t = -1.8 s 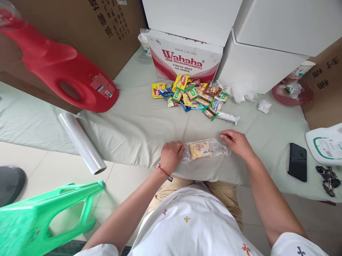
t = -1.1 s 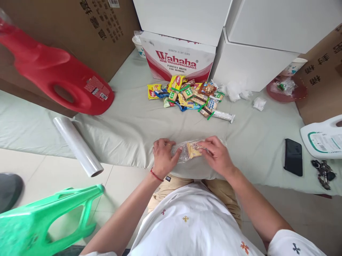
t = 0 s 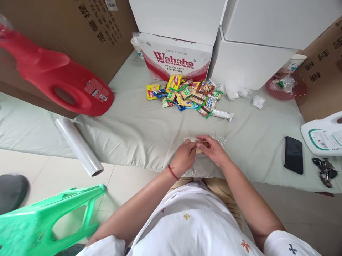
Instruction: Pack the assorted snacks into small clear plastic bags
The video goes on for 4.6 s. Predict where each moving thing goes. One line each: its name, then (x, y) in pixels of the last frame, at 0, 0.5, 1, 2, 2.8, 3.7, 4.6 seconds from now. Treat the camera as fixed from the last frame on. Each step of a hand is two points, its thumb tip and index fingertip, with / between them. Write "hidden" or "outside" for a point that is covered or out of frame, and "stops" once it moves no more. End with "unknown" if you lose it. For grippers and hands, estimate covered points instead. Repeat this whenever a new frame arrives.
left hand: (194, 147)/(203, 145) (195, 148)/(200, 144) (202, 154)/(201, 143) (199, 151)/(202, 145) (197, 153)/(200, 150) (192, 143)/(196, 143) (198, 155)/(194, 143)
right hand: (198, 145)/(196, 139) (198, 149)/(199, 134) (222, 139)/(225, 135) (217, 141)/(219, 144) (195, 148)/(192, 146) (195, 166)/(189, 162) (200, 154)/(194, 142)

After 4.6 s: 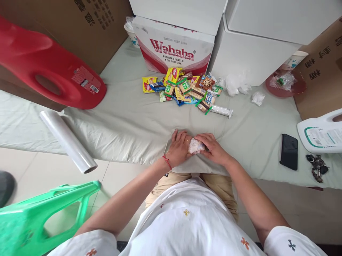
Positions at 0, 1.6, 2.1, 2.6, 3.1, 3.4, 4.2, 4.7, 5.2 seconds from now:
yellow snack packets in clear plastic wrap: (196, 146) (190, 145) (203, 153) (217, 151) (282, 100) (280, 105) stops
clear plastic wrap sheet: (258, 98) (258, 98) (258, 98) (258, 98) (258, 98) (258, 98) (220, 135) (211, 139) (211, 140)
right hand: (198, 151)/(193, 138) (193, 154)/(196, 138) (208, 139)/(205, 148) (221, 152)/(218, 149) (278, 113)/(273, 118) (261, 119)/(260, 119) (219, 141)/(223, 142) (219, 142)/(220, 147) (223, 143)/(223, 147)

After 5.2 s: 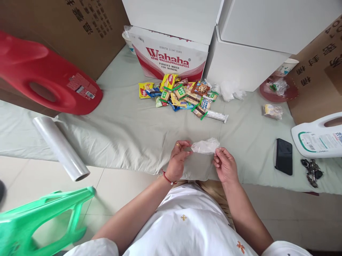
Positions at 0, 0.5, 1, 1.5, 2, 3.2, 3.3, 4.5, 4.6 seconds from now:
clear plastic wrap sheet: (205, 146) (207, 151) (201, 147) (202, 151) (198, 145) (195, 149) (199, 148) (202, 139) (200, 139)
left hand: (189, 150)/(187, 146) (201, 152)/(200, 155) (186, 142)/(184, 141) (196, 143)/(191, 155) (178, 137)/(184, 151) unknown
right hand: (217, 149)/(218, 152) (205, 155)/(207, 155) (215, 153)/(216, 153) (224, 145)/(222, 146) (223, 142)/(222, 146) (223, 144)/(223, 148) (225, 145)/(226, 151) (243, 136)/(243, 136) (220, 149)/(216, 151)

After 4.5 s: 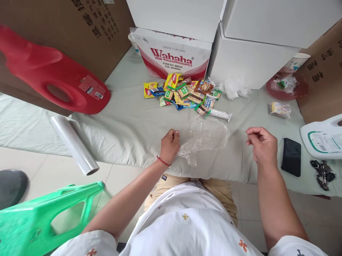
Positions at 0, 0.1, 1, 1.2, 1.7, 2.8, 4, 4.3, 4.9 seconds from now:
clear plastic wrap sheet: (204, 138) (203, 138) (202, 146) (200, 148) (211, 148) (204, 148) (199, 147) (197, 151) (199, 151)
white snack stick packet: (221, 115) (221, 115) (221, 115) (221, 115) (221, 115) (226, 113) (174, 98) (157, 85) (176, 103)
left hand: (177, 132)/(177, 139) (178, 132)/(179, 139) (173, 136)/(172, 143) (168, 132)/(166, 130) (196, 141)/(198, 131) (188, 149)/(186, 135) stops
right hand: (246, 135)/(246, 135) (222, 148)/(218, 150) (231, 150)/(232, 151) (229, 151)/(231, 154) (238, 147)/(239, 149) (228, 120)/(233, 119) (181, 105)/(183, 99) (163, 94)/(169, 89) (182, 111)/(185, 108)

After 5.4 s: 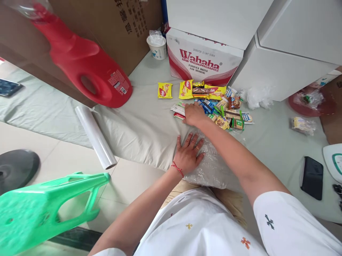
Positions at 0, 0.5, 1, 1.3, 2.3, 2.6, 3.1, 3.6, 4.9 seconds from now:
clear plastic wrap sheet: (213, 162) (216, 161) (218, 159) (216, 159) (213, 154) (218, 160) (217, 163) (217, 160) (224, 165)
white snack stick packet: (180, 110) (211, 131) (211, 156) (211, 153) (217, 162) (217, 162) (217, 162) (214, 162) (227, 168)
light green snack stick packet: (182, 105) (209, 124) (209, 147) (213, 146) (220, 151) (220, 151) (220, 151) (221, 151) (225, 151)
red snack stick packet: (180, 117) hidden hidden hidden (222, 158) (222, 158) (222, 158) (219, 156) (229, 161)
left hand: (204, 154)/(204, 140) (202, 151)/(202, 137) (194, 148)/(198, 136) (194, 148)/(198, 137) (199, 130)/(197, 130) (191, 141)/(190, 143) (181, 160)/(186, 166) (198, 133)/(201, 137) (219, 165)/(218, 167)
right hand: (184, 121)/(187, 108) (219, 139)/(212, 133) (214, 160)/(212, 146) (217, 159)/(215, 149) (234, 135)/(234, 133) (245, 152)/(245, 154) (241, 172)/(238, 174) (220, 177)/(223, 167) (229, 182)/(222, 180)

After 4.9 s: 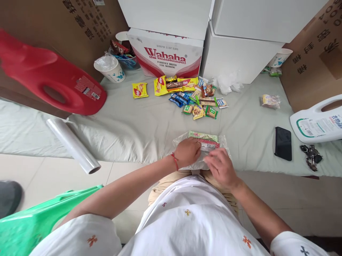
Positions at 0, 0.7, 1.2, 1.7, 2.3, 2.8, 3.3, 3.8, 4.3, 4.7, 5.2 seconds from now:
clear plastic wrap sheet: (203, 147) (194, 141) (193, 140) (202, 139) (203, 139) (201, 138) (197, 136) (198, 138) (200, 137) (197, 137) (195, 139)
white snack stick packet: (205, 149) (193, 145) (193, 144) (199, 144) (205, 143) (204, 143) (200, 142) (197, 142) (203, 141) (197, 140) (195, 141)
light green snack stick packet: (203, 136) (194, 133) (194, 133) (209, 133) (200, 133) (199, 132) (198, 131) (198, 131) (201, 131) (196, 130) hidden
red snack stick packet: (207, 143) (194, 139) (194, 139) (200, 138) (205, 138) (203, 136) hidden hidden hidden hidden hidden
left hand: (199, 148)/(199, 151) (178, 137)/(174, 143) (182, 140)/(179, 141) (194, 136)/(193, 136) (199, 141)/(202, 138) (199, 140)/(202, 140) (194, 139)/(199, 141) (190, 133)/(193, 130) (200, 140)/(202, 133) (199, 141)/(196, 130) (197, 144)/(195, 130)
right hand: (208, 161)/(201, 160) (199, 136)/(200, 138) (202, 134)/(199, 132) (193, 140)/(191, 135) (218, 135)/(218, 138) (211, 132)/(209, 136) (199, 141)/(196, 138) (194, 154)/(192, 139) (214, 140)/(208, 135) (200, 144)/(195, 131) (196, 144)/(195, 134)

